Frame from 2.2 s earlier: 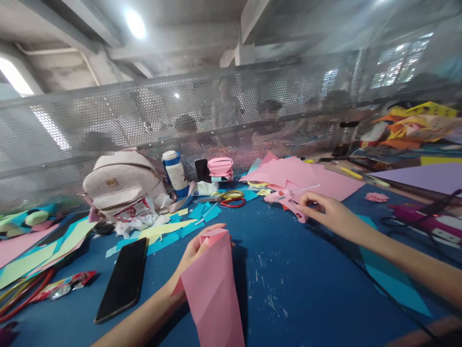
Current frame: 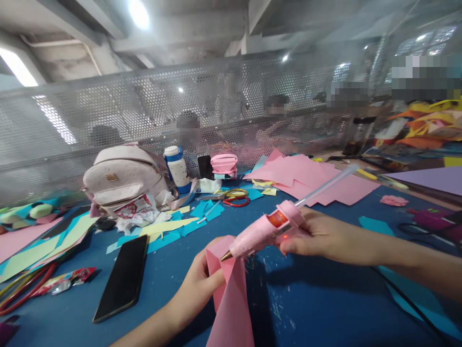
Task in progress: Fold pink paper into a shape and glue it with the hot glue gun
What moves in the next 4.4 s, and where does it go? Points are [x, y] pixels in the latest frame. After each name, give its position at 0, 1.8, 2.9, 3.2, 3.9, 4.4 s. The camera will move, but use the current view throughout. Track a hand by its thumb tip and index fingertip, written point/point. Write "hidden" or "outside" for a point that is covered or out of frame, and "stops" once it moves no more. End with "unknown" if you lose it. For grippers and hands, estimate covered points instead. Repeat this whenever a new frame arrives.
folded pink paper: [230, 292] [237, 293] [232, 290] [230, 289] [231, 290] [225, 269]
pink hot glue gun: [271, 227] [288, 221] [286, 213] [285, 212] [294, 210] [308, 208]
left hand: [238, 265]/[239, 251] [239, 263]/[240, 243] [238, 262]/[228, 246] [238, 261]/[229, 244] [237, 262]/[231, 245] [207, 240]/[204, 215]
right hand: [279, 249]/[278, 249] [301, 239]/[266, 229] unknown

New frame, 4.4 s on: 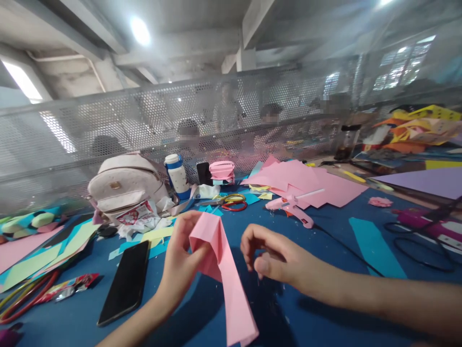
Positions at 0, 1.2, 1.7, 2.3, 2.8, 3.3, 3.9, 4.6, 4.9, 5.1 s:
folded pink paper: [222, 265] [223, 228] [221, 231] [221, 223] [221, 233] [221, 234] [222, 233] [224, 222] [218, 215] [218, 223]
left hand: [206, 239]/[204, 217] [191, 235]/[202, 213] [202, 237]/[208, 218] [203, 231]/[192, 215] [215, 244]/[218, 230] [216, 245]/[219, 229] [217, 245]/[219, 231] [206, 224]/[214, 222] [203, 205]/[201, 204] [208, 217]/[206, 212]
right hand: [247, 268]/[249, 260] [233, 210]/[227, 210] [231, 211]/[226, 213] [231, 212]/[228, 215] [227, 223]/[227, 226] [228, 225]/[226, 229] [228, 222]/[227, 228] [225, 204]/[224, 206] [220, 191]/[221, 193] [222, 199]/[222, 200]

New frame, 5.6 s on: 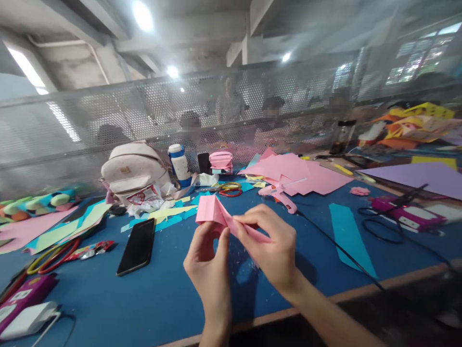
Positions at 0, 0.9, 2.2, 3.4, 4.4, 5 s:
folded pink paper: [222, 217] [219, 218] [220, 219] [229, 218] [219, 224] [213, 225]
left hand: [225, 226]/[215, 220] [224, 233]/[220, 224] [226, 237]/[222, 223] [222, 244]/[225, 233] [214, 243]/[212, 239] [220, 250]/[213, 239]
right hand: [239, 220]/[236, 222] [233, 231]/[230, 230] [230, 234]/[226, 238] [227, 237]/[220, 236] stops

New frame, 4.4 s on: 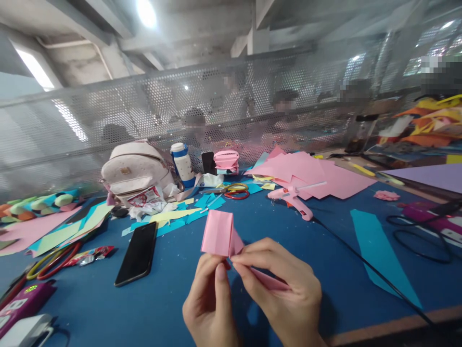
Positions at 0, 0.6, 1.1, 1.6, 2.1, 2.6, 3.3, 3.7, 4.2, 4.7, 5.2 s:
folded pink paper: [227, 242] [220, 241] [218, 242] [218, 242] [225, 246] [222, 245] [221, 243] [222, 243] [221, 248] [221, 240] [224, 219]
left hand: [220, 265]/[217, 258] [228, 272]/[220, 256] [208, 252]/[210, 244] [212, 254]/[211, 259] [227, 259]/[226, 250] [228, 259]/[231, 248] [224, 263]/[230, 250] [229, 267]/[233, 251] [221, 266]/[221, 247] [214, 267]/[212, 251] [225, 254]/[218, 232]
right hand: [239, 260]/[233, 266] [238, 257]/[232, 260] [235, 266]/[225, 268] [235, 266]/[227, 268] [242, 251]/[238, 255] [240, 256]/[234, 259] [238, 258]/[234, 260] [240, 258]/[234, 258] [261, 296]/[225, 252] [238, 301]/[220, 255] [249, 297]/[227, 238]

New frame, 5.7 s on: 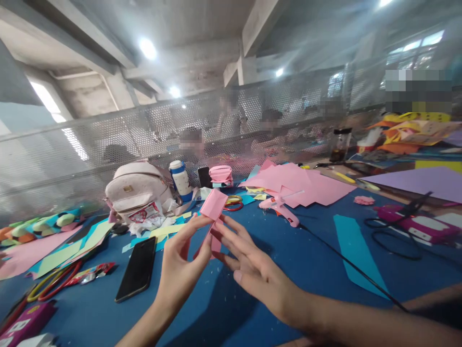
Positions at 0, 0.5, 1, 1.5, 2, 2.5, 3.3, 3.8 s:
folded pink paper: [214, 214] [206, 217] [211, 227] [213, 244] stops
left hand: [210, 236]/[212, 222] [206, 242]/[217, 220] [212, 248]/[228, 234] [225, 272]/[239, 253] [237, 290]/[238, 253] [237, 278]/[240, 251] [241, 282]/[244, 250] [243, 285]/[242, 252]
right hand: [233, 270]/[217, 223] [235, 243]/[217, 216] [240, 247]/[225, 230] [259, 250]/[243, 252] [245, 236]/[232, 230] [248, 228]/[233, 228] [248, 228]/[234, 230] [250, 227]/[235, 224]

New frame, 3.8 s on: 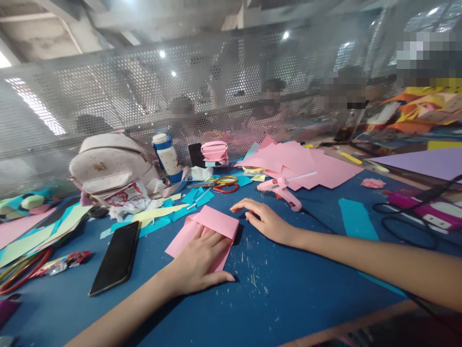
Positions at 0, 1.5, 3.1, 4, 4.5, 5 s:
folded pink paper: [205, 233] [207, 232] [191, 219] [204, 218] [205, 217] [203, 214]
left hand: [239, 283]/[238, 242] [236, 269]/[237, 243] [209, 241]/[192, 205] [190, 222]/[187, 203] [204, 237]/[204, 239] [206, 241]/[205, 247]
right hand: [248, 213]/[231, 210] [249, 215]/[230, 212] [199, 227]/[194, 229] [231, 223]/[228, 220] [221, 239]/[222, 234] [222, 233]/[219, 207]

